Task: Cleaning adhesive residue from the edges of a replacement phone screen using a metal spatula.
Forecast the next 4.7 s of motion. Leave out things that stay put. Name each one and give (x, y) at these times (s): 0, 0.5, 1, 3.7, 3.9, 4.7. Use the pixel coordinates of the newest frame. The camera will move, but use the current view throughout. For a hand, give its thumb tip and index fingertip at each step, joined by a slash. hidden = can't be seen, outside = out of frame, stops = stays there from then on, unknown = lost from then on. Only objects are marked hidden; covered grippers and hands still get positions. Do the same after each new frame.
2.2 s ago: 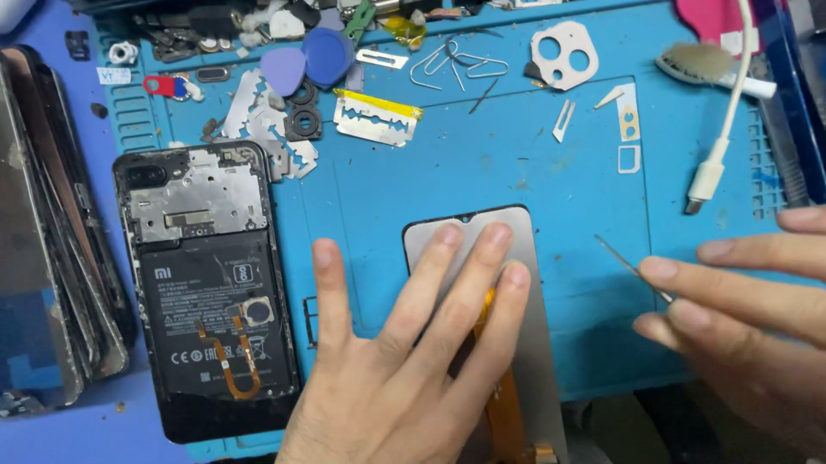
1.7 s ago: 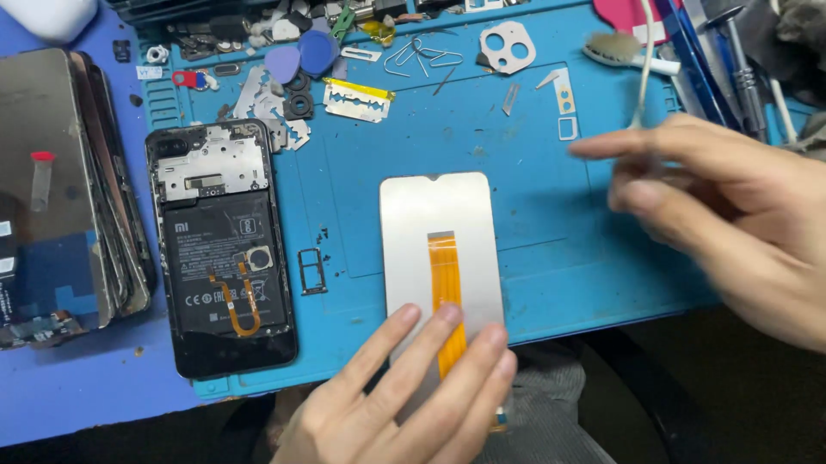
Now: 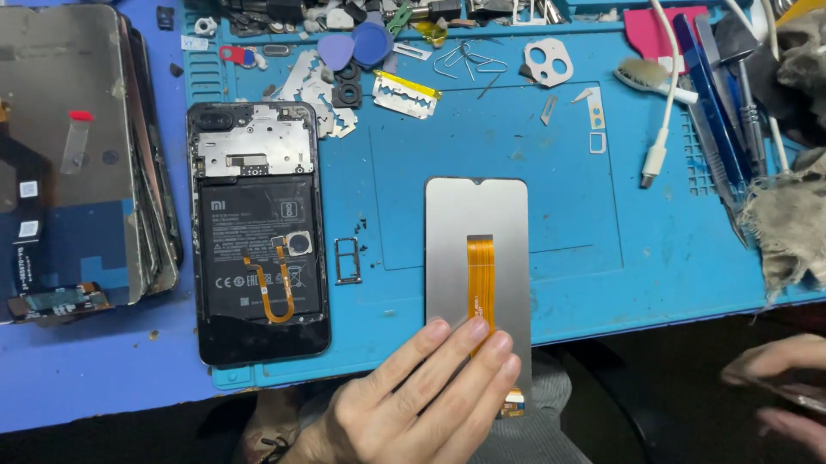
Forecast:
phone screen with orange flex cable: (478, 294) (475, 374) (555, 312) (558, 245) (563, 242) (565, 247)
metal spatula: (790, 394) (765, 353) (738, 309) hidden hidden (639, 318)
left hand: (508, 382)/(515, 365) (397, 455)/(458, 423) (498, 381)/(532, 335) (641, 263)/(619, 213) (650, 260)/(622, 215) (656, 267)/(630, 220)

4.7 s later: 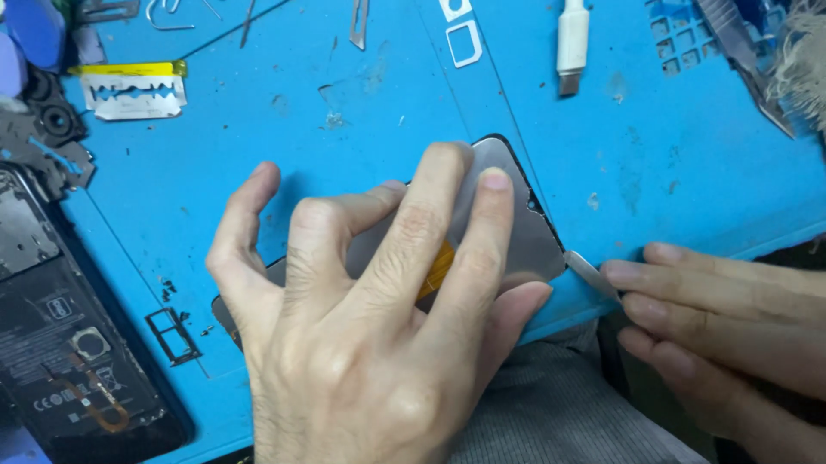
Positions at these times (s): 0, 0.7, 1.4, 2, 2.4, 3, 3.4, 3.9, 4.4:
phone screen with orange flex cable: (398, 268) (402, 294) (372, 296) (370, 298) (368, 308) (352, 317) (366, 305) (363, 302) (371, 308)
metal spatula: (605, 286) (581, 255) (579, 298) (606, 288) (598, 293) (609, 248) (579, 264) (582, 277) (607, 275)
left hand: (557, 261)/(505, 186) (559, 282)/(514, 200) (538, 286)/(479, 195) (529, 317)/(477, 216) (541, 308)/(466, 219) (483, 281)/(428, 222) (532, 314)/(435, 209) (534, 314)/(447, 202) (532, 321)/(461, 202)
right hand: (662, 368)/(625, 294) (625, 322)/(585, 274) (623, 361)/(594, 316) (657, 399)/(609, 329) (675, 443)/(600, 340) (645, 325)/(623, 293) (617, 356)/(602, 327) (625, 396)/(598, 335) (632, 348)/(633, 316)

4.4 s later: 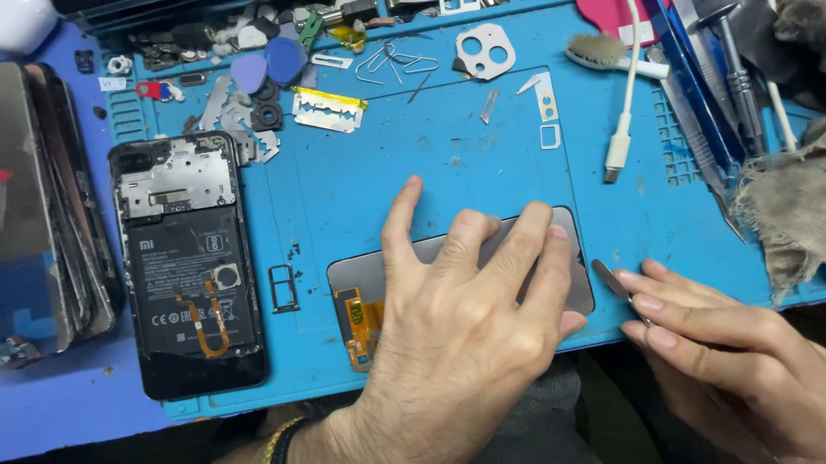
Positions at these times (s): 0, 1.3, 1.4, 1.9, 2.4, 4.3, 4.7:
phone screen with orange flex cable: (462, 287) (460, 286) (464, 284) (481, 284) (489, 279) (513, 276) (508, 279)
metal spatula: (627, 298) (640, 301) (643, 307) (618, 328) (613, 335) (616, 319) (604, 307)
left hand: (573, 321)/(559, 219) (576, 309)/(560, 219) (582, 305)/(564, 234) (601, 313)/(576, 248) (612, 304)/(577, 244) (630, 302)/(593, 241) (625, 305)/(590, 246)
right hand: (638, 357)/(646, 322) (654, 353)/(640, 324) (655, 365)/(657, 335) (641, 418)/(625, 340) (641, 424)/(626, 346) (642, 409)/(640, 347) (636, 374)/(617, 318)

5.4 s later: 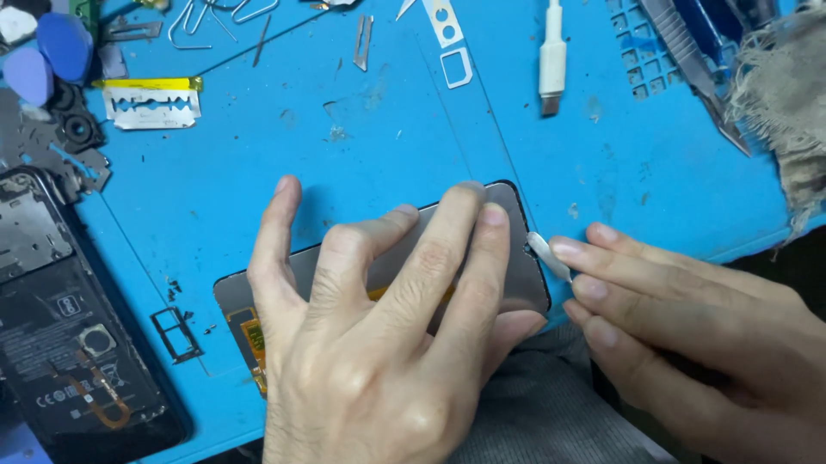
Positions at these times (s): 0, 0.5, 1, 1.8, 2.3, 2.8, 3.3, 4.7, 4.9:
phone screen with orange flex cable: (386, 290) (372, 289) (371, 298) (369, 289) (372, 290) (371, 285) (368, 288) (394, 268) (404, 266)
metal spatula: (560, 268) (566, 265) (565, 260) (567, 255) (557, 226) (550, 224) (547, 219) (603, 255) (606, 261)
left hand: (553, 294)/(503, 215) (539, 293)/(496, 213) (540, 308)/(490, 218) (534, 295)/(493, 216) (536, 287)/(494, 214) (536, 282)/(492, 210) (530, 287)/(493, 214) (572, 288)/(540, 206) (581, 279)/(544, 205)
right hand: (599, 341)/(571, 269) (607, 337)/(568, 264) (602, 340)/(569, 259) (601, 328)/(570, 251) (621, 341)/(586, 261) (595, 329)/(557, 243) (579, 336)/(553, 264) (633, 375)/(612, 293) (638, 385)/(619, 302)

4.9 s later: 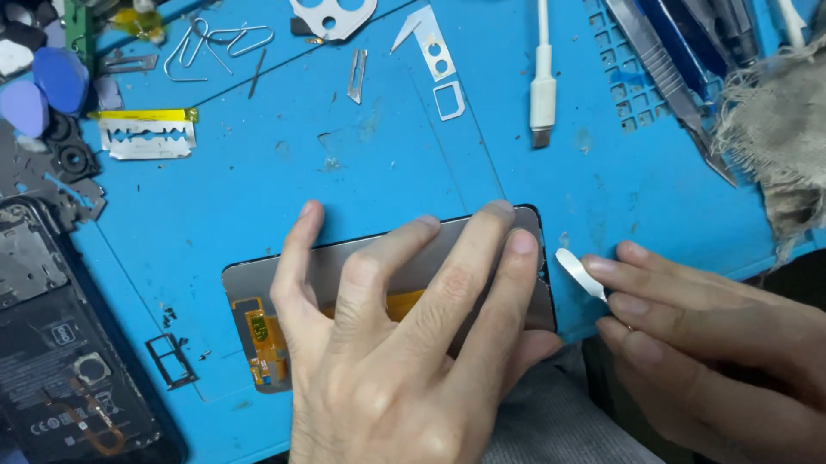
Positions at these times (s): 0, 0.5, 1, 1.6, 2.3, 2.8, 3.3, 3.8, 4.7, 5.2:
phone screen with orange flex cable: (392, 299) (382, 304) (374, 302) (377, 301) (372, 302) (362, 305) (378, 317) (381, 342) outside (356, 362)
metal spatula: (592, 286) (573, 286) (579, 279) (579, 279) (577, 245) (579, 233) (606, 207) (811, 270) (774, 178) (671, 139)
left hand: (564, 314)/(528, 240) (555, 312)/(519, 241) (543, 302)/(510, 239) (540, 297)/(502, 237) (530, 290)/(497, 226) (522, 304)/(496, 238) (565, 348)/(516, 233) (537, 356)/(553, 184) unknown
right hand: (624, 408)/(603, 330) (603, 387)/(587, 326) (601, 392)/(579, 317) (600, 387)/(579, 319) (604, 361)/(586, 288) (658, 361)/(606, 274) (648, 272)/(626, 210) (685, 222)/(739, 235) (672, 212)/(673, 234) (535, 239)/(532, 221)

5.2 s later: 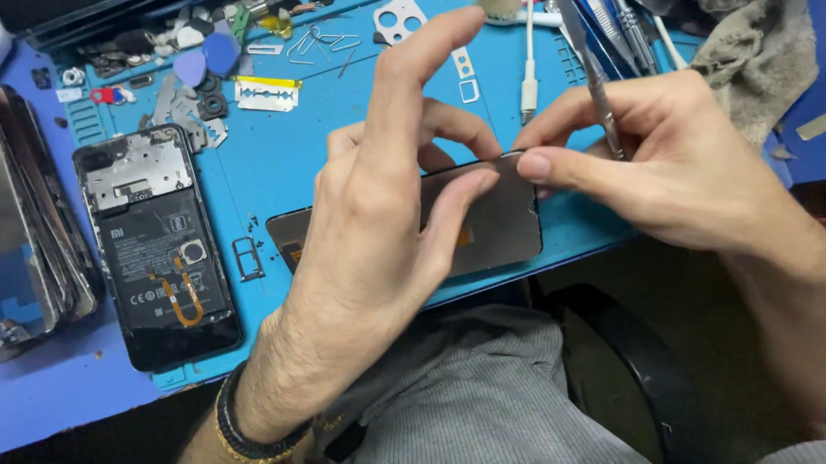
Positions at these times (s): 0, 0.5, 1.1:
phone screen with orange flex cable: (410, 232) (406, 210) (397, 215)
metal spatula: (600, 103) (547, 89) (570, 145)
left hand: (483, 177)/(470, 33) (449, 160)/(437, 156) (458, 169)/(470, 181)
right hand: (526, 167)/(524, 161) (496, 105)/(512, 135) (526, 188)/(526, 192)

